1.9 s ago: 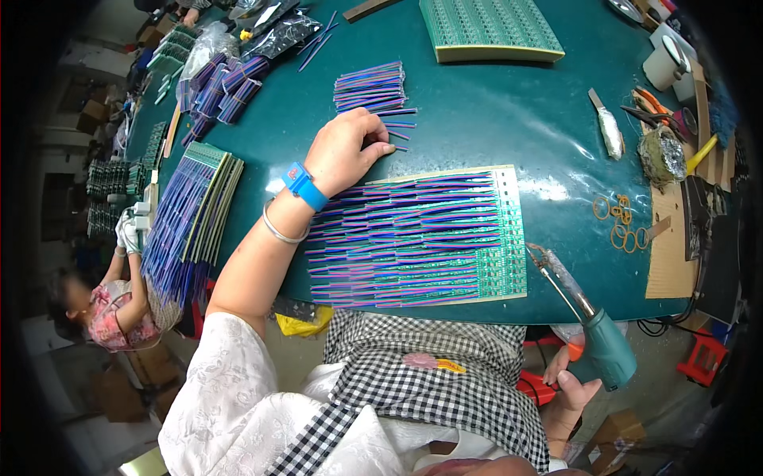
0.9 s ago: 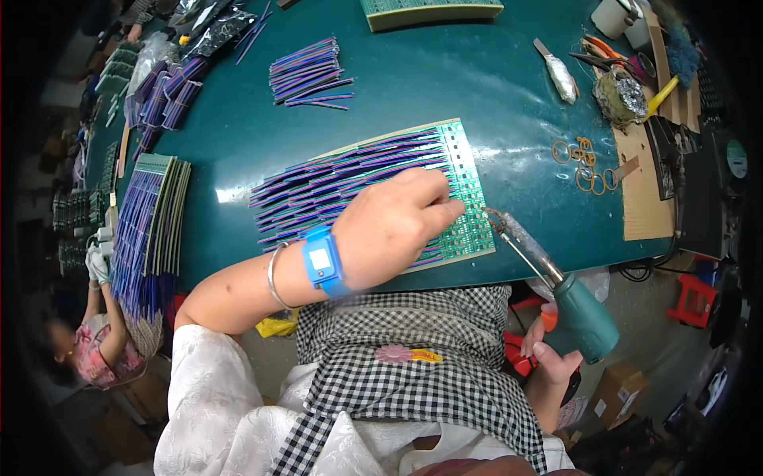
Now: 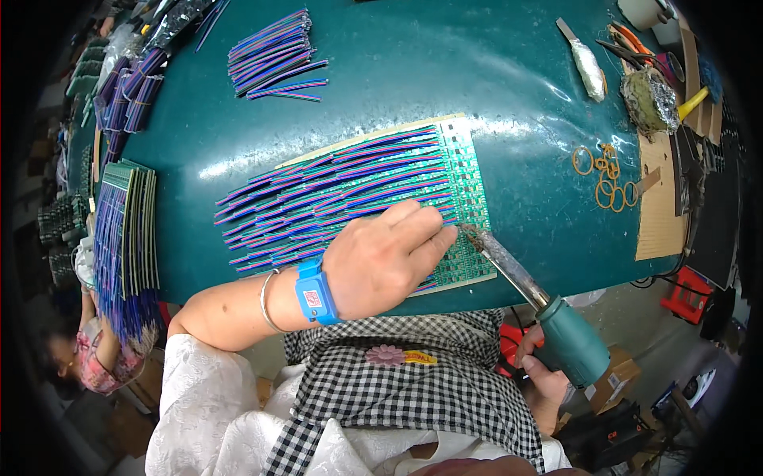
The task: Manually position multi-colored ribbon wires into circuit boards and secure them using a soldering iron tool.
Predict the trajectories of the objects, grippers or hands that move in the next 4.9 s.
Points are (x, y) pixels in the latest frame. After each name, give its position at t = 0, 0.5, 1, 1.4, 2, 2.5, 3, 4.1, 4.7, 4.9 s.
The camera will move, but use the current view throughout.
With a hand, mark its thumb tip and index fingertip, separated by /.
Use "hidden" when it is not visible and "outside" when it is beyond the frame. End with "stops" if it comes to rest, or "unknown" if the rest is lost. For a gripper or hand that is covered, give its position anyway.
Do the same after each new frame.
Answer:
teal soldering gun: (568, 334) (572, 336) (578, 335) (572, 335) (574, 337) (576, 339) (585, 338) (643, 322) (710, 246) (730, 286)
left hand: (419, 259)/(451, 230) (420, 261)/(449, 230) (417, 266)/(449, 231) (417, 265)/(452, 232) (417, 268)/(452, 234) (415, 265)/(451, 233) (416, 268)/(452, 233) (416, 263)/(451, 235) (396, 250)/(410, 237) (300, 141)/(299, 137)
right hand: (516, 363)/(530, 329) (521, 367)/(532, 336) (526, 362)/(539, 338) (521, 365)/(531, 338) (517, 370)/(534, 333) (521, 370)/(533, 341) (529, 370)/(542, 332) (591, 351)/(608, 305) (673, 255)/(685, 225) (682, 298)/(701, 257)

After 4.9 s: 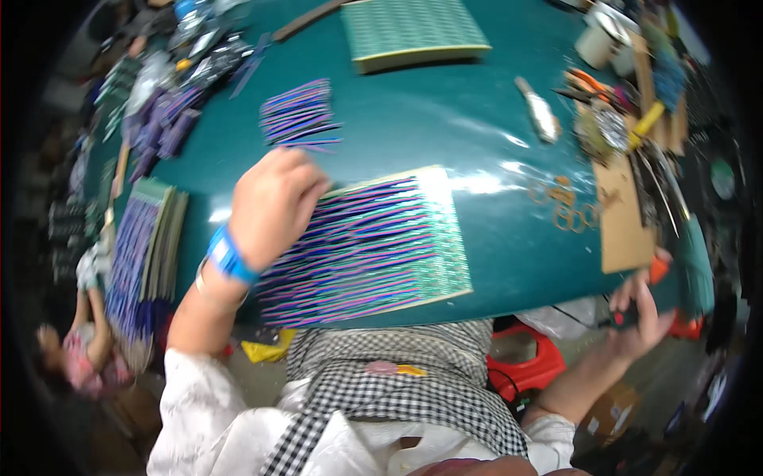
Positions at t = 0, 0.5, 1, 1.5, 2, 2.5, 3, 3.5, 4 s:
teal soldering gun: (691, 259) (595, 289) (564, 352) (546, 356) (557, 353) stops
multi-colored ribbon wire: (310, 148) (327, 153) hidden hidden hidden hidden hidden hidden hidden
left hand: (317, 185)/(317, 182) (324, 151)/(318, 146) (410, 286)/(435, 264) (404, 288)/(428, 267) stops
right hand: (642, 284)/(658, 247) (545, 330)/(561, 284) (517, 386)/(529, 344) (501, 379)/(508, 369) (509, 380)/(520, 355) (505, 383)/(519, 356) (510, 384)/(523, 354) (503, 382)/(514, 361) (511, 381)/(521, 357)

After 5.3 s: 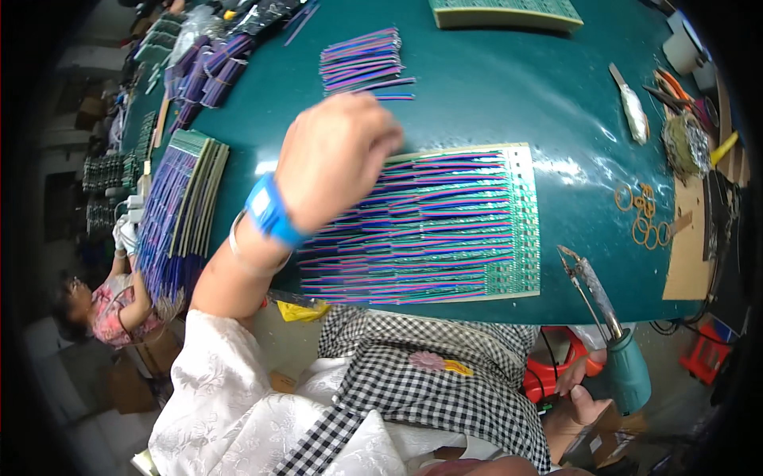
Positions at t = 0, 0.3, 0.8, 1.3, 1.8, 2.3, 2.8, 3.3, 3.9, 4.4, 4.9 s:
teal soldering gun: (624, 367) (621, 366) (616, 366) (611, 365) (609, 364) (604, 382) (592, 380) (589, 380) (591, 384) stops
multi-colored ribbon wire: (387, 98) (406, 105) (438, 130) (444, 128) (450, 111) hidden hidden hidden hidden hidden hidden
multi-colored ribbon wire: hidden hidden (438, 131) (444, 131) (416, 136) stops
left hand: (390, 138)/(389, 133) (400, 103)/(388, 93) (424, 125)/(424, 110) (432, 131)/(423, 124) (436, 109)/(443, 101) (482, 265)/(512, 264) (470, 279)/(503, 265) stops
right hand: (571, 392)/(597, 348) (569, 390)/(594, 349) (565, 392)/(589, 350) (562, 388)/(586, 346) (561, 389)/(583, 348) (552, 404)/(576, 362) (543, 401)/(561, 367) (536, 398)/(559, 366) (540, 396)/(561, 377) stops

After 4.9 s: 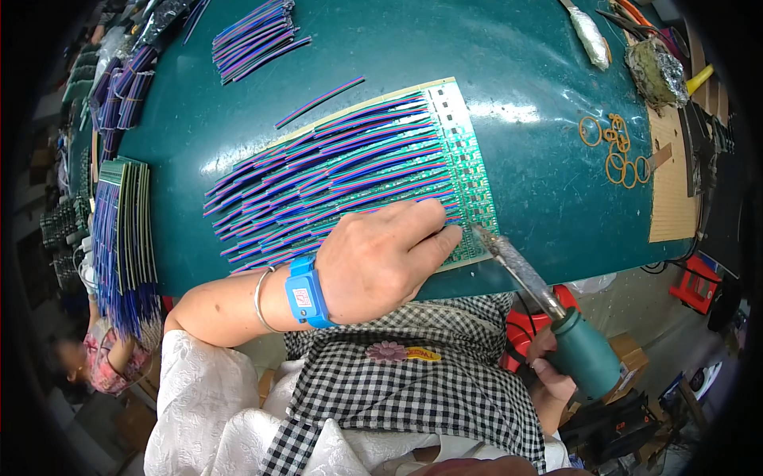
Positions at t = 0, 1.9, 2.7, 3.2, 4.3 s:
teal soldering gun: (581, 346) (588, 343) (596, 341) (577, 342) (622, 325)
right hand: (528, 362)/(544, 336) (538, 363)/(552, 331) (542, 369)/(556, 324) (524, 366)/(546, 328) (569, 365)/(583, 305)

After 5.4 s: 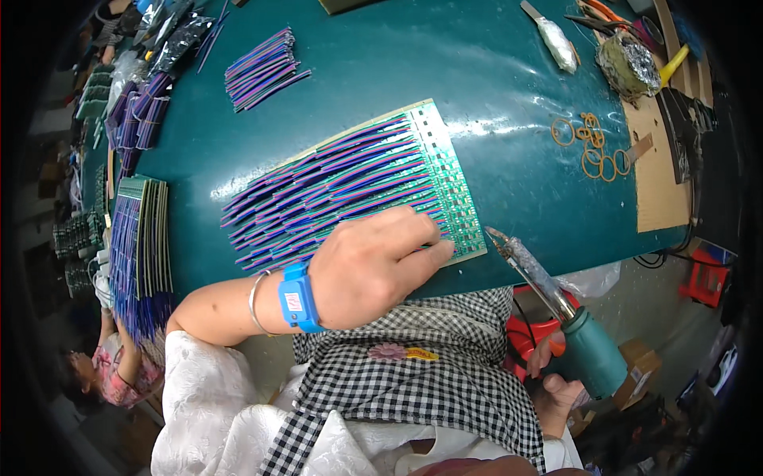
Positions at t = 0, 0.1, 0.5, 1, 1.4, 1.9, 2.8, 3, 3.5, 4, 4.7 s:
teal soldering gun: (590, 345) (587, 348) (571, 349) (565, 349) (582, 346) (585, 338) (577, 340) (589, 338) (576, 342) stops
right hand: (545, 385)/(555, 325) (541, 385)/(553, 329) (522, 373)/(539, 343) (516, 368)/(531, 346) (528, 375)/(546, 333) (535, 373)/(547, 334) (529, 371)/(544, 330) (539, 374)/(549, 331) (529, 371)/(544, 336) stops

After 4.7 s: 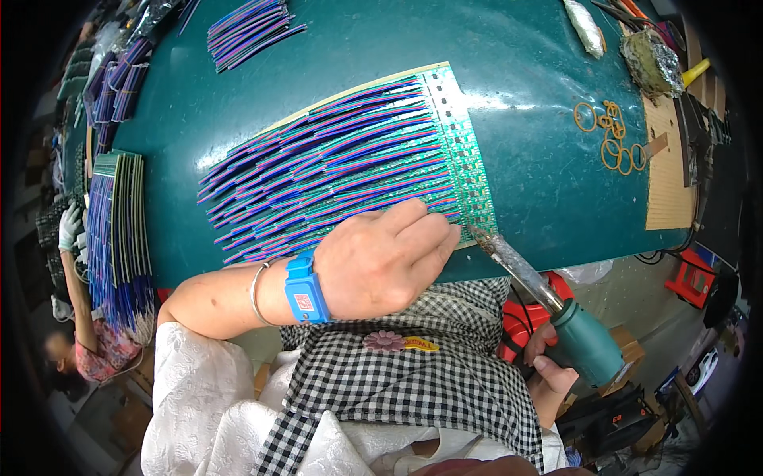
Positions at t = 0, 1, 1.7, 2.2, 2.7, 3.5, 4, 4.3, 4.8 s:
teal soldering gun: (582, 336) (585, 337) (588, 335) (590, 337) (587, 333) (588, 332) (590, 329) (583, 331) (596, 328)

